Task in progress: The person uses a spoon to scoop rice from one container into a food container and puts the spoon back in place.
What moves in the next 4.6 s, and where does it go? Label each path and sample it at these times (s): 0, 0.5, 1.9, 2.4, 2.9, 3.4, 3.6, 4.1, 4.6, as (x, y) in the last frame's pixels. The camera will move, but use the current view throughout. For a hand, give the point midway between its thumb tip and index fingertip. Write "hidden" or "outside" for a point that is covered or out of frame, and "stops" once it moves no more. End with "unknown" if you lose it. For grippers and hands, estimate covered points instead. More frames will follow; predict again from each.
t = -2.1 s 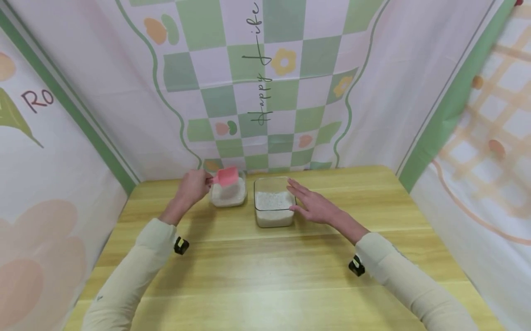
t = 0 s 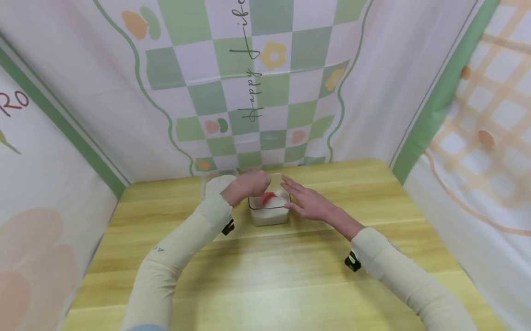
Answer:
pink plastic scoop: (268, 198) (269, 198) (266, 195) (260, 192) (249, 190) (231, 191) (222, 190) (204, 192) (196, 191)
left hand: (275, 189) (271, 192) (256, 190) (250, 192) (238, 192) (220, 196) (211, 196) (197, 198) (190, 196)

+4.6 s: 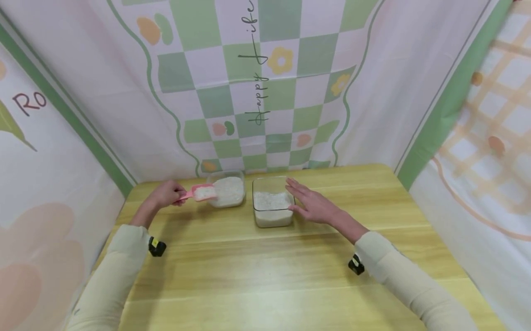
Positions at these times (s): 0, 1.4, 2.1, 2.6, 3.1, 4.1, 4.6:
pink plastic scoop: (202, 192) (203, 187) (207, 176) (231, 176) (251, 180) (270, 200) (273, 203)
left hand: (196, 197) (198, 190) (204, 185) (224, 182) (247, 183) (279, 196) (279, 197)

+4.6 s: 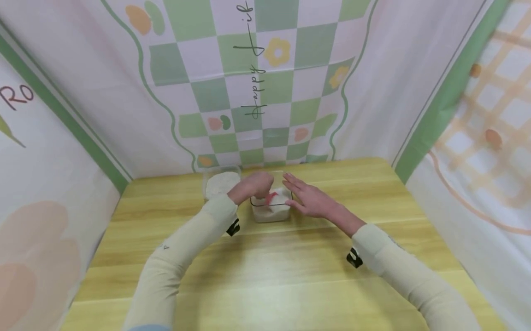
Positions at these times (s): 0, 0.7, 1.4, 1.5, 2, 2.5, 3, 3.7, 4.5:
pink plastic scoop: (270, 199) (273, 196) (273, 194) (272, 194) (265, 191) (256, 186) (239, 183) (216, 185) (204, 187)
left hand: (276, 193) (271, 191) (265, 190) (263, 189) (255, 191) (246, 190) (229, 190) (209, 191) (198, 192)

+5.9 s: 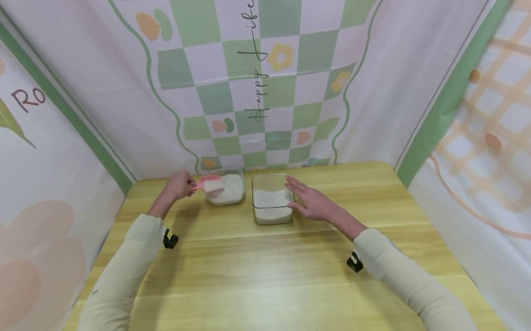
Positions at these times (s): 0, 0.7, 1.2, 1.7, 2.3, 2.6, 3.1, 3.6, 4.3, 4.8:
pink plastic scoop: (211, 184) (210, 179) (211, 178) (211, 175) (235, 173) (252, 177) (265, 186) (273, 192) (275, 198) (275, 199)
left hand: (205, 188) (206, 186) (207, 183) (208, 180) (229, 178) (247, 178) (269, 183) (280, 188) (278, 191) (276, 194)

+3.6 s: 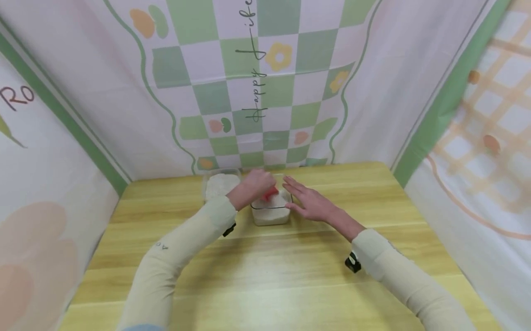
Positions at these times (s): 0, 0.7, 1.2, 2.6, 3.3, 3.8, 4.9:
pink plastic scoop: (270, 193) (272, 199) (273, 199) (267, 192) (252, 186) (234, 184) (210, 185)
left hand: (278, 189) (276, 192) (274, 194) (256, 189) (242, 191) (225, 192) (204, 193)

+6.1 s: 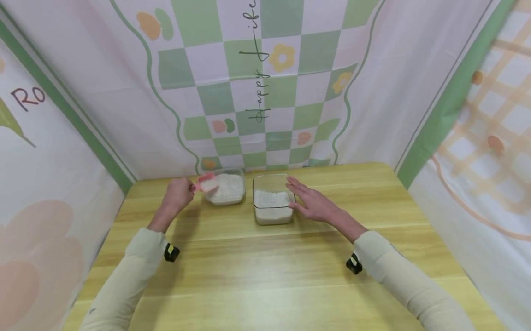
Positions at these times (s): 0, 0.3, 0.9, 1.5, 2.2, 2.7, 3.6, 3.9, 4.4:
pink plastic scoop: (207, 183) (209, 182) (216, 178) (220, 177) (234, 173) (264, 186) (274, 200) (277, 198) (273, 196)
left hand: (204, 191) (207, 188) (212, 186) (215, 186) (230, 181) (259, 186) (277, 193) (275, 195) (264, 195)

